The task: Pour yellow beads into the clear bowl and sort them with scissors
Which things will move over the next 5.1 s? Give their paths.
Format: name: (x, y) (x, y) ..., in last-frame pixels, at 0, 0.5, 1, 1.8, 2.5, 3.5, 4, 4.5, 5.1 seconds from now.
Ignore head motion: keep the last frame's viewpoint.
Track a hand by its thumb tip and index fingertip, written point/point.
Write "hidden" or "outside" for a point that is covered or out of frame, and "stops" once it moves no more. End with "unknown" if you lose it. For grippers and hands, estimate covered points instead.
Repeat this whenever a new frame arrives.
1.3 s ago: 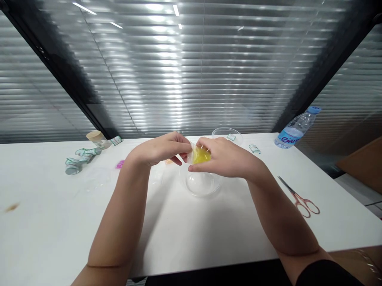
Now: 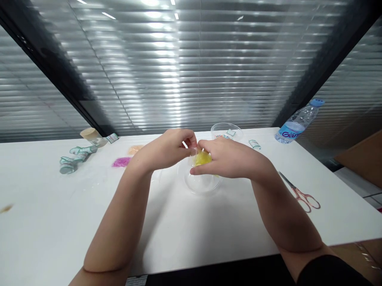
small clear bag of yellow beads: (202, 157) (204, 158) (204, 157) (203, 147) (204, 153) (205, 144) (209, 159) stops
left hand: (195, 151)/(195, 153) (198, 151)/(196, 150) (198, 148)/(196, 150) (198, 142)/(198, 144) (198, 148)/(196, 149) (197, 147)/(198, 143) (209, 174)/(209, 151) (209, 172)/(200, 159) (207, 170)/(201, 160)
right hand: (194, 171)/(204, 163) (198, 175)/(203, 159) (199, 172)/(204, 157) (202, 139)/(206, 139) (206, 144)/(208, 150) (204, 159)/(211, 140) (220, 173)/(220, 165) (227, 166)/(216, 146) (230, 163)/(218, 145)

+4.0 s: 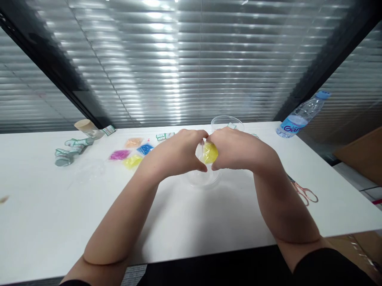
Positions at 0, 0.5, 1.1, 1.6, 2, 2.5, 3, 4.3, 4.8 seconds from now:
small clear bag of yellow beads: (208, 152) (211, 150) (211, 151) (209, 150) (208, 152) (209, 151) (208, 148) (208, 142) (206, 141)
left hand: (207, 167)/(208, 144) (207, 166)/(198, 153) (205, 163)/(199, 153) (203, 162)/(201, 151) (203, 164)/(202, 148) (205, 163)/(204, 147) (207, 163)/(204, 147) (210, 158)/(204, 146) (209, 156)/(204, 145)
right hand: (218, 167)/(218, 159) (226, 159)/(216, 139) (229, 157)/(217, 138) (226, 159)/(219, 142) (222, 158)/(219, 141) (221, 156)/(218, 141) (215, 151)/(212, 137) (210, 143)/(206, 131) (210, 139)/(207, 130)

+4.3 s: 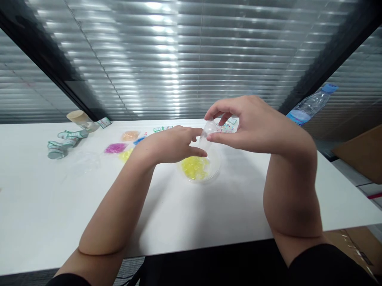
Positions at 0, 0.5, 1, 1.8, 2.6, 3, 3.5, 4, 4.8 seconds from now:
small clear bag of yellow beads: (208, 135) (206, 134) (201, 135) (201, 131) (145, 155) (148, 161) (144, 160) stops
left hand: (209, 153)/(204, 140) (209, 150)/(203, 139) (203, 152)/(202, 145) (215, 111)/(211, 112) (154, 142)/(154, 137) (174, 145)/(172, 140) (175, 149)/(169, 138) (173, 150)/(169, 141) (185, 155)/(186, 149)
right hand: (210, 136)/(206, 124) (210, 131)/(207, 122) (207, 138)/(202, 132) (206, 121)/(210, 126) (214, 165)/(205, 164) (212, 168)/(204, 164) (211, 171)/(204, 160) (210, 169)/(203, 161) (200, 151)/(198, 154)

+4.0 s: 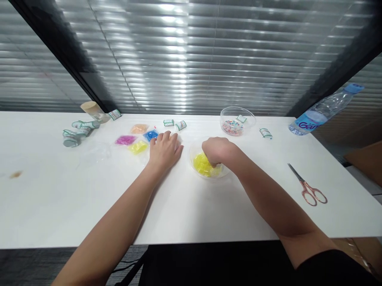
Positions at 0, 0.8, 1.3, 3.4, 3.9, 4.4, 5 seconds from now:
clear plastic bowl: (208, 160) (208, 160) (208, 160) (208, 160) (208, 160) (208, 160) (217, 161)
rose-gold scissors: (307, 187) (307, 187) (307, 187) (307, 187) (307, 187) (309, 186) (299, 183)
left hand: (181, 145)/(177, 136) (194, 150)/(197, 143) (191, 144)/(190, 140) unknown
right hand: (217, 166)/(210, 158) (210, 146)/(208, 150) (196, 144)/(194, 145) unknown

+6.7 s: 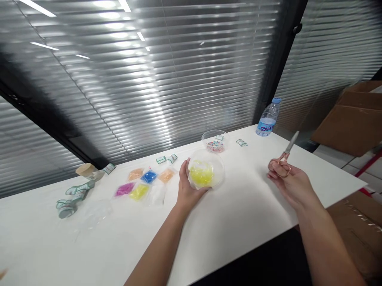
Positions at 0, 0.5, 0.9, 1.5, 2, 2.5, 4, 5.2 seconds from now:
clear plastic bowl: (205, 170) (204, 171) (215, 187) stops
rose-gold scissors: (285, 155) (212, 146) (216, 151) (184, 172) (200, 174) (224, 157) (215, 167) (219, 164)
left hand: (211, 188)/(185, 161) (210, 188)/(184, 160) (201, 181)/(178, 160) (178, 175)/(184, 170) (191, 182)/(196, 174) (195, 176)/(190, 163) (197, 183)/(199, 169) (203, 180)/(201, 181)
right hand: (273, 163)/(274, 167) (207, 151)/(212, 153) (218, 157)/(222, 155) (206, 180)/(205, 169) (196, 175)/(197, 170) (225, 144)/(229, 151) (208, 161)/(215, 162) (222, 148)/(226, 157)

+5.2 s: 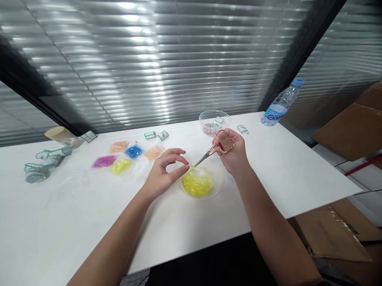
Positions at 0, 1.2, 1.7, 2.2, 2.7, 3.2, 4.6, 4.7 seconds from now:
rose-gold scissors: (212, 150) (211, 156) (212, 156) (214, 152) (211, 156) (211, 155) (206, 157) (205, 158)
left hand: (190, 166)/(188, 166) (194, 168)/(193, 169) (194, 168)/(194, 169) (197, 170)/(191, 164) (192, 167)/(189, 168) stops
right hand: (218, 132)/(221, 143) (230, 132)/(223, 148) (231, 134)/(224, 151) (235, 126)/(227, 147) (232, 128)/(223, 150) (232, 128)/(222, 150) (193, 150)/(208, 154) (192, 152)/(207, 154)

